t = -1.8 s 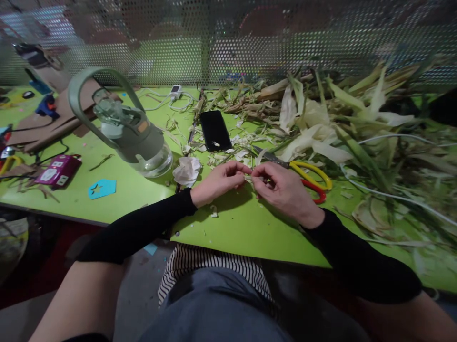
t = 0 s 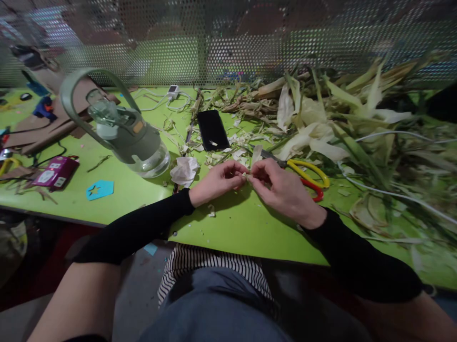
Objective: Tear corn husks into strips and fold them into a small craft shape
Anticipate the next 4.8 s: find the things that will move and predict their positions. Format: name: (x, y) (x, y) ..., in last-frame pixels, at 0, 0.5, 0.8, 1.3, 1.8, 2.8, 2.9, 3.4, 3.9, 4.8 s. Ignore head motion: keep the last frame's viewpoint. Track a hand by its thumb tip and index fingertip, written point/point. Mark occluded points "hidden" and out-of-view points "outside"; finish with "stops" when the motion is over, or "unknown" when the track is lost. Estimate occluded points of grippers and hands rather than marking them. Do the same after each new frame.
knotted corn husk strips: (246, 177) (250, 164) (250, 166) (259, 167) (253, 170) (249, 174) (249, 171) (244, 178) (257, 192) (244, 167)
left hand: (247, 178)/(246, 174) (247, 165)/(244, 160) (252, 170)/(246, 162) (253, 185)/(252, 171) (257, 178)/(253, 166) (263, 178)/(251, 182) (263, 177)/(253, 185) (252, 196)/(257, 197) (266, 191)/(262, 198) (250, 164)/(253, 163)
right hand: (249, 178)/(251, 175) (250, 164)/(258, 168) (247, 167)/(251, 174) (268, 153)/(267, 160) (251, 164)/(246, 166) (250, 167)/(250, 170) (250, 167)/(252, 175) (245, 179)/(247, 176) (246, 170)/(249, 173) (238, 186)/(256, 200)

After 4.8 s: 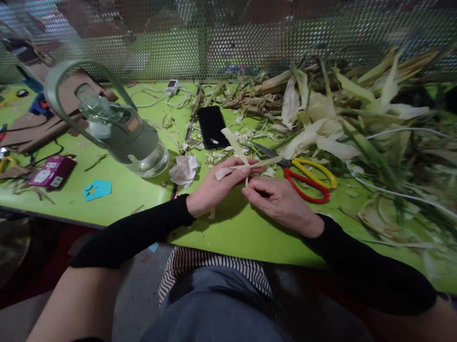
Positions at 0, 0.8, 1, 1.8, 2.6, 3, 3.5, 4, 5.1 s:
knotted corn husk strips: (247, 167) (252, 173) (254, 171) (257, 170) (252, 175) (250, 173) (252, 177) (253, 175) (258, 177)
left hand: (254, 164)/(257, 163) (260, 173)/(254, 176) (260, 173)/(251, 168) unknown
right hand: (241, 187)/(259, 201) (254, 167)/(256, 168) (254, 167)/(247, 162) (262, 167)/(259, 169) (253, 172)/(256, 164) (254, 169)/(252, 171) (254, 168)/(256, 175) (253, 167)/(257, 173) (258, 178)/(258, 175)

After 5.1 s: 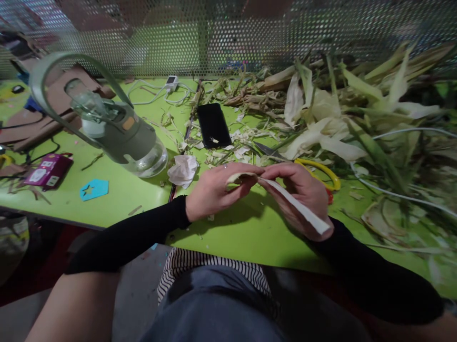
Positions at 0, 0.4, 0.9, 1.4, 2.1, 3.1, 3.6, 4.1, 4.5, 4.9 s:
knotted corn husk strips: (258, 179) (252, 174) (246, 164) (249, 164) (247, 172) (255, 170) (253, 172) (255, 176) (253, 174) (257, 171)
left hand: (255, 183)/(261, 177) (258, 174)/(256, 175) (241, 164)/(249, 164) (250, 174)/(248, 160) (255, 170)/(246, 171) (256, 168)/(257, 167) (264, 177)/(254, 170) (261, 173)/(254, 174) (255, 171)/(257, 173) (258, 174)/(252, 176)
right hand: (258, 179)/(259, 176) (253, 173)/(253, 170) (260, 166)/(261, 164) (252, 173)/(254, 170) (245, 187)/(242, 173) (262, 178)/(257, 182) (253, 174)/(257, 180) (257, 172)/(271, 192) (268, 162)/(264, 176) (255, 169)/(261, 181)

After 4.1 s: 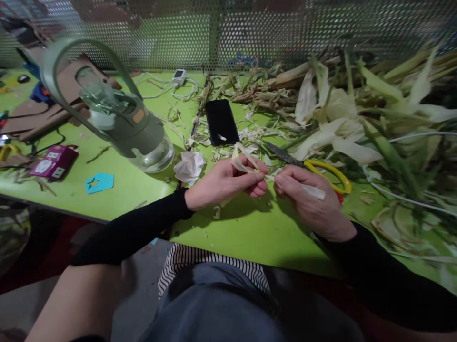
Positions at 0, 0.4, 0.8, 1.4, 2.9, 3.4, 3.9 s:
knotted corn husk strips: (266, 176) (263, 174) (267, 171) (274, 178) (263, 174) (258, 169) (266, 172)
left hand: (273, 174)/(265, 174) (266, 170)/(267, 173) (268, 174)/(262, 176) (281, 175)/(267, 179) (268, 176)/(261, 173) (257, 168)/(253, 168) (279, 177)/(266, 184)
right hand: (269, 172)/(281, 193) (282, 162)/(274, 176) (266, 169)/(271, 181) (273, 171)/(280, 183) (269, 171)/(267, 176) (259, 179)/(259, 182) (268, 172)/(279, 165)

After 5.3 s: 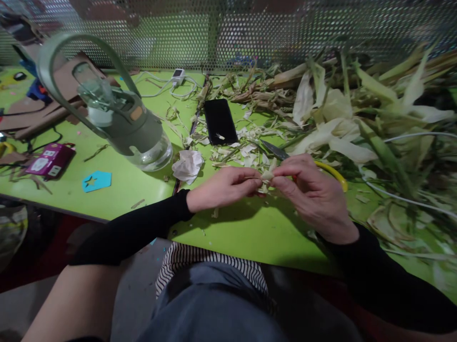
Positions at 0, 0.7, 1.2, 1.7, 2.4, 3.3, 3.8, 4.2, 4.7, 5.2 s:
knotted corn husk strips: (266, 177) (261, 179) (259, 182) (259, 185) (256, 188) (259, 185) (267, 176) (266, 178) (260, 172) (264, 176)
left hand: (263, 180)/(261, 191) (263, 176)/(263, 188) (254, 180)/(266, 185) (257, 187)/(267, 186) (261, 191)/(263, 192) (261, 188)/(267, 186) (264, 182)/(267, 179) (265, 183)/(267, 180) (271, 182)/(268, 176) (264, 183)/(272, 168)
right hand: (272, 176)/(269, 177) (265, 180)/(258, 179) (264, 183)/(263, 187) (264, 183)/(262, 188) (263, 187)/(260, 188) (268, 181)/(262, 181) (270, 176)/(269, 174) (268, 176)/(267, 173) (262, 187)/(257, 179) (263, 175)/(261, 175)

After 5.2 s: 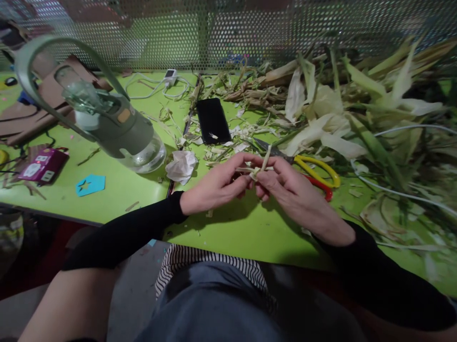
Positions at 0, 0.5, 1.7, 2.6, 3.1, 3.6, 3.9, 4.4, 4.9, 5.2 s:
knotted corn husk strips: (256, 174) (259, 170) (256, 181) (257, 180) (259, 187) (267, 201) (250, 167) (255, 175) (246, 168) (249, 175)
left hand: (256, 180)/(264, 165) (258, 176)/(256, 160) (264, 193)/(259, 183) (268, 188)/(254, 186) (261, 194)/(259, 193) (269, 200)/(261, 208) (247, 165)/(255, 165) (260, 180)/(260, 173) (260, 171)/(254, 169) (263, 175)/(253, 177)
right hand: (254, 173)/(253, 172) (259, 167)/(255, 168) (259, 165)/(248, 169) (267, 166)/(267, 172) (250, 174)/(254, 175) (248, 175)/(252, 177) (265, 158)/(272, 151) (258, 169)/(275, 152) (252, 176)/(262, 192) (268, 166)/(286, 192)

